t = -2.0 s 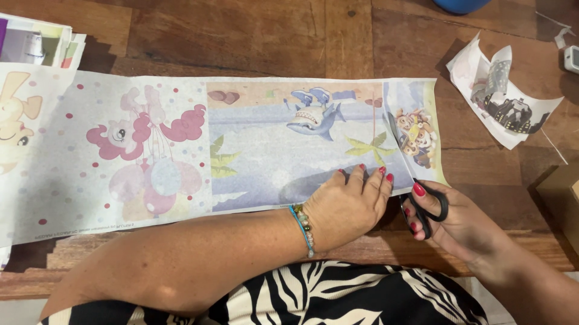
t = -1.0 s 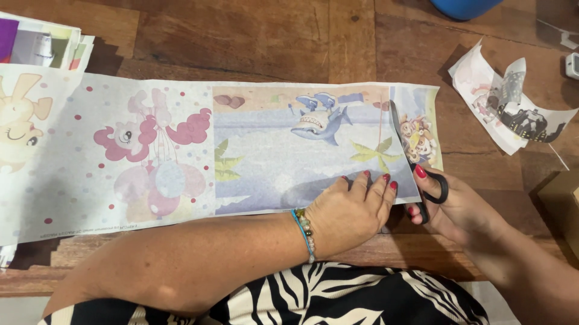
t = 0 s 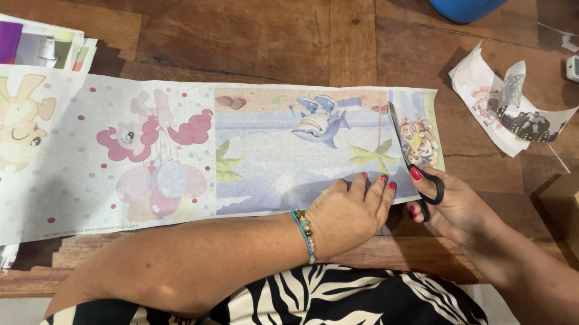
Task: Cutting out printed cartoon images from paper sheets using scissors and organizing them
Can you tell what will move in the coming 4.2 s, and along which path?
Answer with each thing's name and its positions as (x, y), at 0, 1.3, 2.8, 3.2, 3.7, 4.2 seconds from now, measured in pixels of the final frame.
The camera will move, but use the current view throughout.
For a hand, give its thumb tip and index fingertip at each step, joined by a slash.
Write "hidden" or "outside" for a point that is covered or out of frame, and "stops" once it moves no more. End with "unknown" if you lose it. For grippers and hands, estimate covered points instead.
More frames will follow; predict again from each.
black-handled scissors: (410, 168) (411, 158) (517, 197) stops
long cartoon-printed paper sheet: (214, 153) (212, 155) (271, 154) stops
Paw Patrol paper cutout: (419, 139) (419, 139) (491, 155) outside outside (561, 111)
left hand: (379, 209)/(392, 189) (381, 212)/(395, 192) (474, 184)/(464, 193) outside outside unknown
right hand: (414, 175)/(411, 180) (412, 161)/(401, 167) (531, 128)/(521, 108) (540, 164)/(476, 136) outside (578, 120)/outside

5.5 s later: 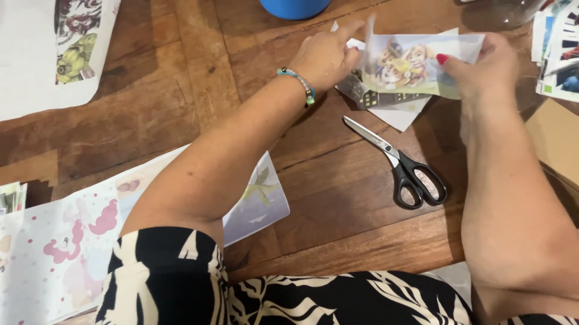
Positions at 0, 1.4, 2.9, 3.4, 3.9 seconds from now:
Paw Patrol paper cutout: (412, 65) (371, 77) (381, 53) (383, 57) (383, 64)
stack of cartoon paper cutouts: (391, 101) (370, 86) (364, 55) (363, 59) (358, 63)
left hand: (353, 52)/(366, 23) (348, 47)/(322, 17) (331, 51)/(328, 39) (337, 56)/(335, 46) (343, 68)/(335, 61)
right hand: (439, 59)/(460, 41) (390, 94)/(416, 58) (422, 62)/(428, 50) (418, 65)/(430, 50) (410, 73)/(419, 55)

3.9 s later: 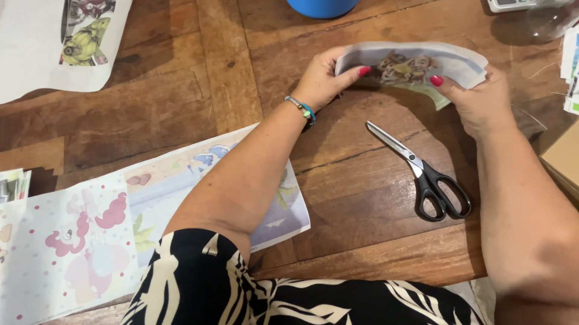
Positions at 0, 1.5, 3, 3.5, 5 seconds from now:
Paw Patrol paper cutout: (407, 69) (401, 71) (420, 74) stops
left hand: (366, 71)/(358, 62) (357, 74)/(342, 81) (342, 48)/(353, 50) (346, 49)/(353, 62) (349, 52)/(359, 63)

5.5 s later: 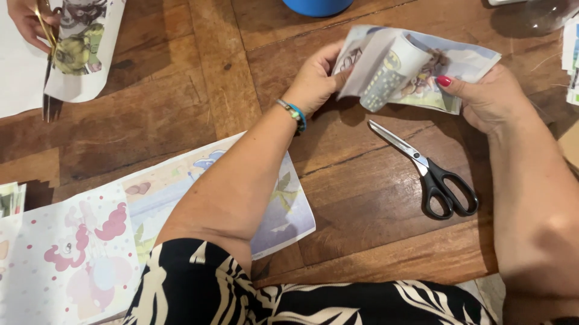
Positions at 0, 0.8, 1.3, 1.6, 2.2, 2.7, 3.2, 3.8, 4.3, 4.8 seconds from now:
black-handled scissors: (427, 170) (427, 170) (427, 170) (427, 170) (427, 170) (427, 170) (427, 170) (449, 192) (484, 186) (437, 190)
Paw Patrol paper cutout: (430, 74) (374, 226) (368, 225) (365, 224) (360, 229) (358, 230) (348, 255) (346, 261) stops
stack of cartoon paper cutouts: (412, 70) (366, 207) (356, 201) (352, 199) (349, 203) (352, 205) (350, 223) (351, 230) stops
left hand: (356, 71)/(359, 48) (314, 179)/(312, 160) (301, 173)/(298, 150) (295, 180)/(303, 158) (303, 167)/(301, 143) (326, 162)/(324, 155) (345, 181)/(353, 173) (342, 192)/(354, 185) (346, 181)/(350, 189) (349, 182)/(355, 185)
right hand: (441, 85)/(441, 56) (388, 249)/(392, 214) (376, 251)/(381, 212) (374, 251)/(381, 213) (369, 261)/(372, 221) (368, 263)/(371, 236) (439, 254)/(427, 245) (481, 219)/(489, 197) (493, 222)/(481, 168) (461, 226)/(448, 170)

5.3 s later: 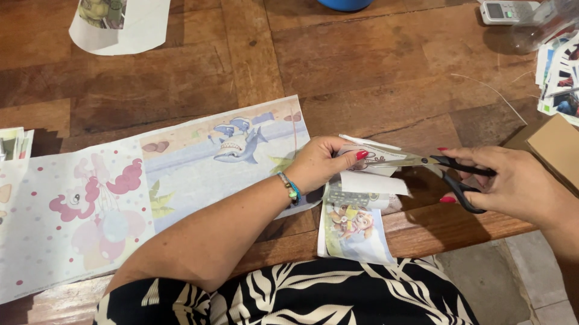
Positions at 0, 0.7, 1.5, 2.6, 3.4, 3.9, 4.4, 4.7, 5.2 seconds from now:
black-handled scissors: (436, 164) (437, 164) (434, 163) (407, 156) (403, 154) (402, 151) (444, 112) (447, 108) (447, 108)
left hand: (364, 155)/(368, 158) (362, 155)/(369, 156) (359, 157)/(367, 154) (360, 161)/(366, 158) (360, 161)/(367, 160) (361, 158)/(368, 161) (356, 168)/(371, 158) (358, 170)/(373, 157) (363, 174)/(366, 111)
right hand: (453, 198)/(445, 152) (460, 195)/(449, 158) (462, 191)/(445, 159) (425, 186)/(419, 147) (424, 178)/(414, 145) (423, 175)/(417, 142) (466, 137)/(485, 107) (421, 167)/(404, 134) (390, 188)/(392, 139)

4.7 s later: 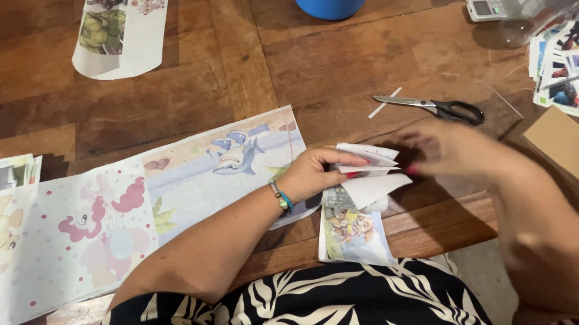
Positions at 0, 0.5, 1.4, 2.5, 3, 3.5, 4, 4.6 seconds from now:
long cartoon-printed paper sheet: (149, 206) (149, 206) (149, 206) (149, 206) (149, 206) (149, 206) (112, 225) (154, 221)
Paw Patrol paper cutout: (351, 227) (356, 226) (355, 228) (356, 201) (337, 197) (185, 212) (124, 295) (194, 254)
stack of cartoon paper cutouts: (356, 199) (358, 199) (357, 202) (356, 195) (337, 197) (185, 212) (123, 298) (191, 257)
left hand: (352, 175)/(366, 162) (355, 179)/(354, 118) (342, 163)/(354, 129) (355, 156)/(353, 133) (330, 137)/(332, 118) (88, 250)/(98, 228) (35, 234)/(22, 219) (130, 190)/(126, 188)
right hand: (415, 168)/(397, 136) (387, 191)/(385, 142) (384, 208)/(372, 185) (379, 176)/(391, 165) unknown

